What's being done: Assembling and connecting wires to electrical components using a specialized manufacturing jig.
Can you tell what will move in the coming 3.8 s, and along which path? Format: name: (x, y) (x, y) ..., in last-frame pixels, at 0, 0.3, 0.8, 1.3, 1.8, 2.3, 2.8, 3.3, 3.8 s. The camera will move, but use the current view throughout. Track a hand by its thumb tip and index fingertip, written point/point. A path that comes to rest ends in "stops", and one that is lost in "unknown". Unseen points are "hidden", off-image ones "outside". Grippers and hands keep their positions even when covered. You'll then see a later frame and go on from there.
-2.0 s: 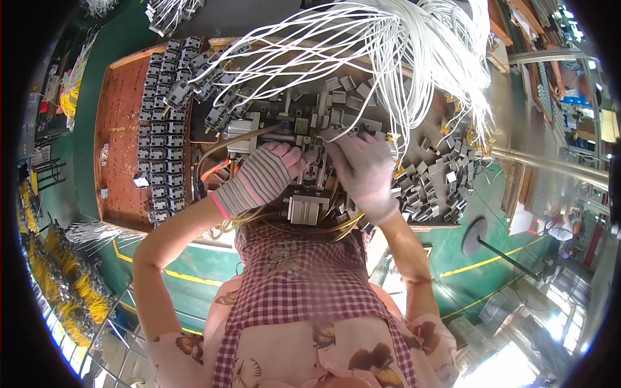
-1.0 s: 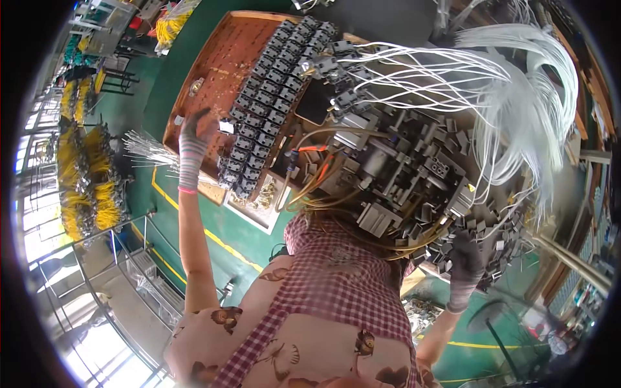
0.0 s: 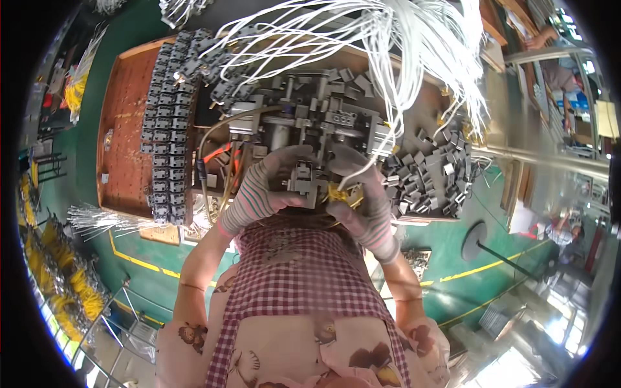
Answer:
grey switch housing: (303, 184) (317, 190) (310, 191) (307, 147) (310, 141) (312, 143) (266, 120) hidden hidden
white wire with brass terminal: (375, 158) (371, 146) (358, 135) (365, 106) (356, 103) (360, 106) (304, 76) hidden hidden
grey switch housing: hidden hidden hidden hidden hidden hidden hidden (143, 196) (133, 159)
white wire with brass terminal: hidden hidden hidden hidden hidden hidden (395, 139) (404, 149) (410, 144)
left hand: (307, 207)/(307, 148) (338, 223)/(342, 159) (312, 210)/(309, 167) (307, 161)/(301, 125) (295, 161)/(309, 144) (294, 159)/(308, 142) (277, 117)/(271, 118) (142, 189)/(137, 184) (135, 162)/(127, 147)
right hand: (326, 205)/(335, 171) (321, 205)/(332, 163) (309, 228)/(318, 166) (314, 166)/(321, 125) (322, 141)/(323, 119) (363, 118)/(363, 118) (399, 164)/(404, 157) (397, 186)/(395, 184) (391, 195)/(402, 176)

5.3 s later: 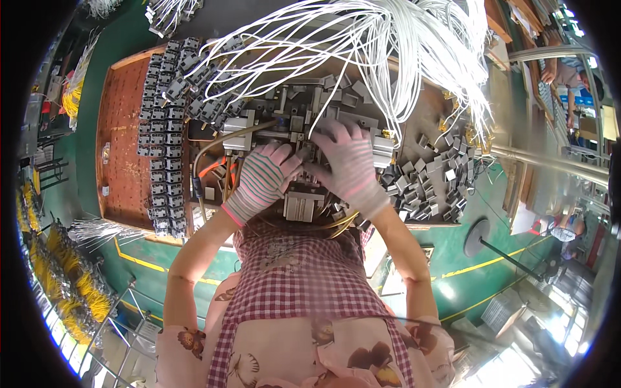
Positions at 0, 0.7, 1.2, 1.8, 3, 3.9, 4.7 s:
grey switch housing: (305, 155) (307, 150) (190, 101) hidden hidden hidden hidden
white wire with brass terminal: (328, 101) (328, 97) (260, 77) hidden hidden hidden hidden
grey switch housing: hidden hidden hidden (141, 157) (302, 179) (307, 151) (294, 156)
white wire with brass terminal: hidden (398, 134) (397, 164) (393, 151) (341, 128) (329, 92) (327, 107)
left hand: (295, 170)/(303, 150) (297, 167)/(307, 148) (211, 102)/(208, 87) (140, 156)/(136, 150) (310, 192)/(307, 163) (291, 168)/(307, 151) (309, 165)/(306, 145)
right hand: (315, 162)/(314, 136) (388, 164)/(408, 147) (387, 217)/(389, 203) (383, 224)/(385, 203) (304, 211)/(310, 164) (317, 126)/(318, 127) (386, 158)/(389, 148)

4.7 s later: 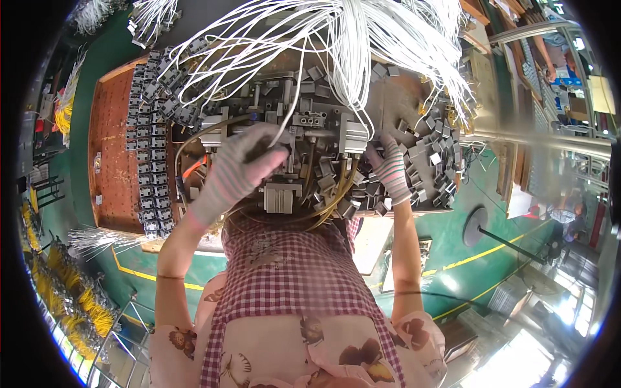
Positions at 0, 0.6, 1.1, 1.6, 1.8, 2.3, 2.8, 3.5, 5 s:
grey switch housing: hidden (128, 172) (131, 163) (160, 168) (191, 169) (251, 186) (278, 191) (283, 195) (284, 167)
white wire with brass terminal: (369, 122) (403, 122) (377, 138) (390, 161) (384, 150) (399, 123) (332, 135) (324, 133) (305, 103)
left hand: (282, 154)/(279, 136) (136, 163)/(124, 153) (136, 166)/(128, 151) (150, 172)/(150, 151) (200, 182)/(178, 152) (256, 199)/(239, 164) (282, 204)/(268, 161) (289, 205)/(294, 163) (289, 172)/(286, 147)
right hand: (367, 147)/(369, 136) (401, 153)/(404, 149) (380, 165)/(383, 161) (377, 254)/(402, 204) (374, 220)/(370, 215) (430, 195)/(417, 187) (310, 203)/(314, 182) (285, 206)/(299, 179) (285, 188)/(290, 144)

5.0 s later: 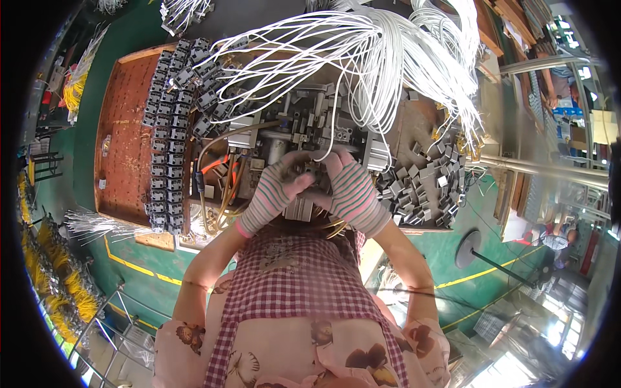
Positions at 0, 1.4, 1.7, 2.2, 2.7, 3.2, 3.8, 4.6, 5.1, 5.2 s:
grey switch housing: (308, 175) (316, 158) (232, 102) hidden hidden hidden hidden hidden hidden hidden
white wire with brass terminal: (335, 116) (326, 106) (293, 91) hidden hidden hidden hidden hidden hidden hidden
grey switch housing: hidden hidden hidden (143, 115) (150, 127) (176, 150) (299, 209) (296, 207) (302, 206) (302, 206)
white wire with brass terminal: hidden hidden hidden hidden (428, 154) (417, 161) (357, 155) (369, 160) (364, 156) (362, 155)
left hand: (313, 180)/(309, 155) (314, 171)/(320, 144) (260, 88)/(247, 86) (148, 116)/(145, 103) (152, 121)/(152, 118) (180, 165)/(178, 131) (308, 231)/(306, 176) (302, 223)/(306, 177) (308, 226)/(300, 180) (308, 222)/(301, 183)
right hand: (306, 195)/(317, 153) (380, 168)/(391, 159) (387, 183)/(388, 176) (429, 201)/(433, 191) (384, 195)/(377, 191) (353, 220)/(343, 212) (311, 222)/(314, 199) (306, 214)/(313, 193) (310, 216)/(314, 191) (314, 207)/(316, 188)

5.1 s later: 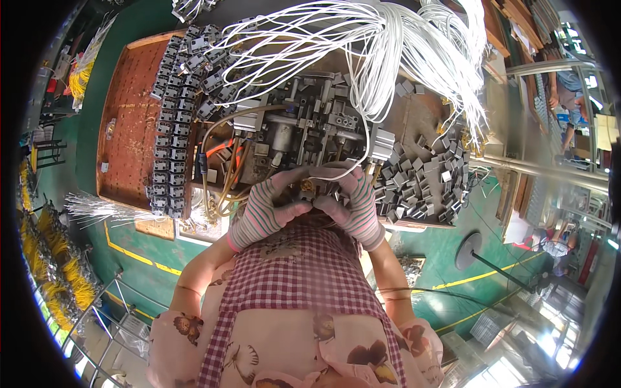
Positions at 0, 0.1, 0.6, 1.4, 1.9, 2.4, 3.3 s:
grey switch housing: (305, 192) (304, 192) (311, 175) (311, 177) (313, 152) (311, 143) (308, 140)
white wire with brass terminal: (368, 144) (366, 143) (376, 130) (373, 133) (356, 115) (350, 111) (324, 89)
left hand: (310, 212)/(303, 166) (309, 208)/(304, 169) (316, 195)/(318, 153) (315, 184)/(317, 156) (302, 165)/(310, 139) (294, 157)/(312, 138) (293, 156)/(308, 140)
right hand: (312, 202)/(317, 177) (316, 193)/(319, 174) (332, 161)/(329, 160) (305, 199)/(318, 167) (317, 164)/(320, 132) (323, 156)/(326, 131) (396, 110)/(384, 107)

